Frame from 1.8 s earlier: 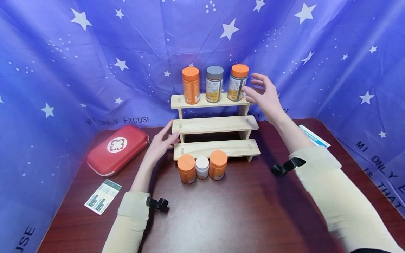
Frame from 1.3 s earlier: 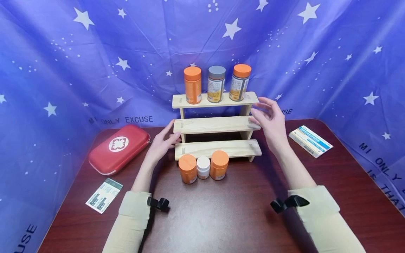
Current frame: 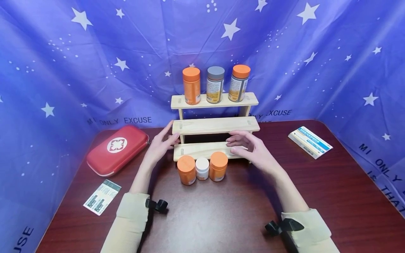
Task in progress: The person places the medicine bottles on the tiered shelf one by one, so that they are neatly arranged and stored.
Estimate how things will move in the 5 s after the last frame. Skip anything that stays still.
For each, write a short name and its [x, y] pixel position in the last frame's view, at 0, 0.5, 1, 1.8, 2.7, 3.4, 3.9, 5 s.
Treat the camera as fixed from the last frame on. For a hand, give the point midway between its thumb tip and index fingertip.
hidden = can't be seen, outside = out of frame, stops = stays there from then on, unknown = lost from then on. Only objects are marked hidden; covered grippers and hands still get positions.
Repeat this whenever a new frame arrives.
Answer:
orange medicine bottle: [218, 167] [218, 167] [218, 167] [218, 167] [220, 164] [220, 138] [210, 122] [194, 109]
right hand: [234, 142] [228, 152] [223, 160] [219, 164] [222, 160] [222, 132] [211, 113] [195, 100]

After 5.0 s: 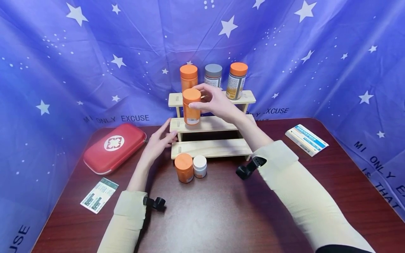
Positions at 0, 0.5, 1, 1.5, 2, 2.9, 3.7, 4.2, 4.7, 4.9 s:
right hand: [192, 98] [189, 102] [189, 104] [190, 104] [190, 104] [193, 106] [210, 131] [205, 150] [202, 159] [202, 162]

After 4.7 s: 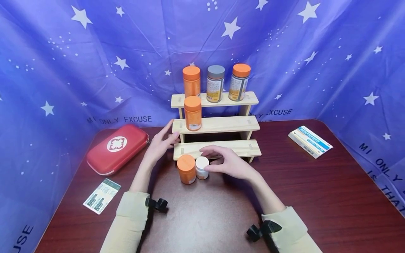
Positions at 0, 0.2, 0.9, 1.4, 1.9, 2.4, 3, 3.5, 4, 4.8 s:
small white medicine bottle: [202, 168] [202, 168] [202, 169] [202, 168] [204, 167] [207, 163] [216, 144] [217, 127] [215, 118] [215, 114]
right hand: [205, 160] [204, 163] [203, 165] [202, 166] [204, 166] [207, 160] [217, 138] [219, 120] [217, 110] [216, 106]

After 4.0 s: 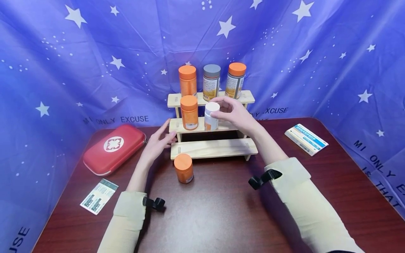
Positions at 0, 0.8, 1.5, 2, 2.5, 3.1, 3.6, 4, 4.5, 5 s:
right hand: [213, 109] [212, 106] [213, 107] [213, 107] [215, 107] [226, 114] [221, 129] [210, 137] [194, 149] [188, 158]

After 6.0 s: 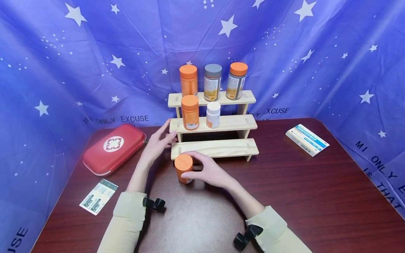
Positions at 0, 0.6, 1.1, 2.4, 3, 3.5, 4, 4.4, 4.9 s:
orange medicine bottle: [184, 169] [186, 167] [194, 161] [231, 142] [242, 113] [239, 106] [237, 109] stops
right hand: [183, 166] [185, 163] [193, 157] [232, 137] [242, 105] [240, 99] [238, 101] stops

